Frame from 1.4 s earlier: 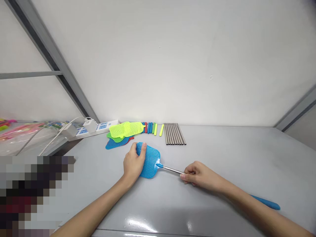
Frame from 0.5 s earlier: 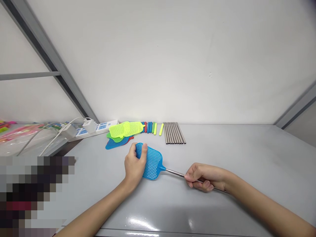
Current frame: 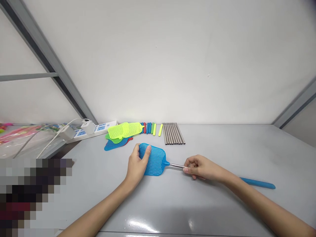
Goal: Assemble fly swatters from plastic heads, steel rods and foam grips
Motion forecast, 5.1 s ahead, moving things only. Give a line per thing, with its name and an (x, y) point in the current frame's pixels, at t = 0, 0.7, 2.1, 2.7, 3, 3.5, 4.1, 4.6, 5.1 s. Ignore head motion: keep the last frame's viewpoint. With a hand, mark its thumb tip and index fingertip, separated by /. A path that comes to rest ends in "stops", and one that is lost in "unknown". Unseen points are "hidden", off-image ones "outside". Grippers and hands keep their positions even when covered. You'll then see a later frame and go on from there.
blue fly swatter with steel rod and blue grip: (175, 166) (180, 165) (181, 169) (178, 168) (179, 175) (180, 180) (179, 177) (179, 178) (180, 184)
left hand: (151, 147)/(147, 152) (161, 161)/(163, 159) (163, 158)/(163, 159) (164, 162)/(165, 149) (173, 176)/(169, 183) (174, 183)/(171, 189) (176, 180)/(169, 183) (173, 181)/(166, 189) (175, 187)/(169, 194)
right hand: (184, 170)/(187, 173) (188, 168)/(193, 174) (185, 169)/(192, 181) (189, 169)/(193, 175) (187, 174)/(192, 180) (185, 180)/(193, 190) (186, 179)/(190, 188) (191, 179)/(201, 184) (187, 183)/(197, 192)

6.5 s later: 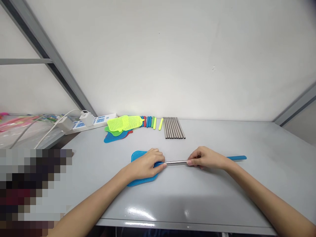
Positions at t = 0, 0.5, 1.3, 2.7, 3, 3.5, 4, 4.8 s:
blue fly swatter with steel rod and blue grip: (175, 163) (176, 168) (177, 173) (175, 168) (177, 167) (175, 172) (167, 158) (168, 163)
left hand: (167, 166)/(162, 169) (167, 171)/(161, 177) (170, 175)/(164, 180) (164, 169)/(158, 176) (164, 169)/(160, 177) (170, 172)/(168, 176) (161, 159)/(157, 166) (166, 165)/(159, 169)
right hand: (189, 163)/(193, 169) (188, 168)/(193, 175) (187, 173)/(196, 181) (193, 169)/(198, 174) (192, 165)/(200, 172) (183, 175)/(187, 183) (200, 161)/(205, 163) (197, 163)/(203, 169)

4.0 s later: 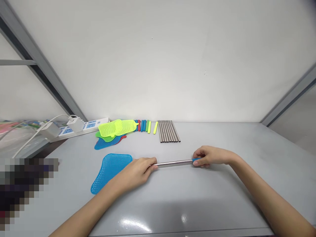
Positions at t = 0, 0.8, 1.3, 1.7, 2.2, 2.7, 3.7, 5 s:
blue fly swatter with steel rod and blue grip: (163, 164) (164, 168) (164, 169) (165, 170) (164, 171) (166, 175) (163, 171) (170, 178)
left hand: (157, 166)/(152, 173) (161, 171)/(154, 176) (162, 170)/(155, 176) (164, 171)/(158, 176) (164, 172)/(160, 175) (167, 177)/(161, 179) (168, 173)/(161, 176) (172, 182)/(162, 184)
right hand: (195, 165)/(200, 167) (193, 167)/(199, 173) (188, 168)/(197, 175) (184, 170)/(194, 178) (185, 170)/(193, 181) (184, 174)/(193, 184) (178, 174)/(183, 181) (180, 180)/(189, 189)

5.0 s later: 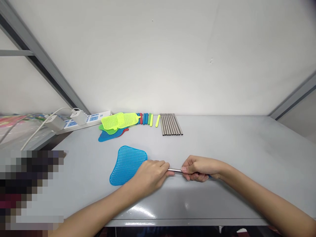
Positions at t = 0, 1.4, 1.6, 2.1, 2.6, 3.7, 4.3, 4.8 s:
blue fly swatter with steel rod and blue grip: (172, 170) (167, 154) (165, 157) (169, 163) (169, 158) (165, 157) (167, 161) (164, 156)
left hand: (173, 173)/(164, 175) (168, 155)/(161, 159) (166, 158)/(159, 161) (167, 163)/(163, 167) (171, 161)/(163, 162) (167, 160)/(159, 162) (168, 165)/(160, 165) (167, 158)/(159, 161)
right hand: (181, 172)/(190, 180) (172, 155)/(178, 161) (169, 157)/(175, 164) (171, 163)/(179, 168) (171, 158)/(176, 168) (170, 158)/(174, 168) (170, 161)/(173, 171) (169, 156)/(170, 168)

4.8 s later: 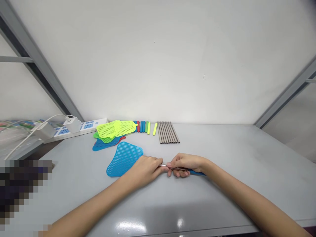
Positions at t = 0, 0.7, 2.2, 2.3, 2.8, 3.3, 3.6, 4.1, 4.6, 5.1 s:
blue fly swatter with steel rod and blue grip: (163, 165) (162, 163) (163, 163) (163, 163) (163, 164) (164, 168) (166, 172) (166, 172) (165, 166) (164, 165)
left hand: (166, 167)/(157, 171) (165, 164)/(157, 168) (161, 164)/(151, 170) (161, 164)/(152, 170) (162, 166)/(153, 170) (163, 170)/(155, 173) (166, 175)/(158, 179) (168, 173)/(159, 179) (167, 168)/(157, 173) (162, 168)/(155, 170)
right hand: (168, 164)/(169, 177) (171, 165)/(171, 170) (171, 165)/(176, 173) (171, 165)/(173, 173) (172, 165)/(178, 171) (172, 170)/(177, 174) (171, 174)/(176, 179) (170, 172)/(174, 180) (174, 169)/(174, 173) (175, 167)/(176, 172)

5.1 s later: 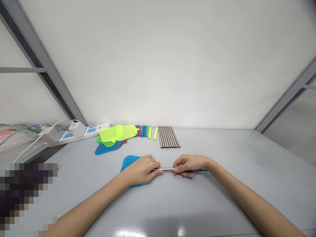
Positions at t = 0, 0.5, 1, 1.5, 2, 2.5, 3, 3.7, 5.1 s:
blue fly swatter with steel rod and blue grip: (164, 169) (165, 173) (167, 176) (167, 175) (166, 173) (166, 169) (165, 170) (166, 170) (168, 179)
left hand: (163, 172)/(155, 174) (164, 176)/(156, 179) (166, 180)/(158, 182) (167, 178)/(159, 181) (166, 174)/(158, 179) (165, 172)/(160, 176) (165, 173)/(156, 175) (165, 172)/(157, 176) (171, 182)/(160, 186)
right hand: (176, 172)/(177, 177) (173, 172)/(180, 180) (170, 177)/(178, 183) (170, 173)/(177, 185) (169, 170)/(173, 184) (173, 171)/(173, 178) (175, 174)/(174, 177) (172, 171)/(177, 176) (170, 181)/(177, 188)

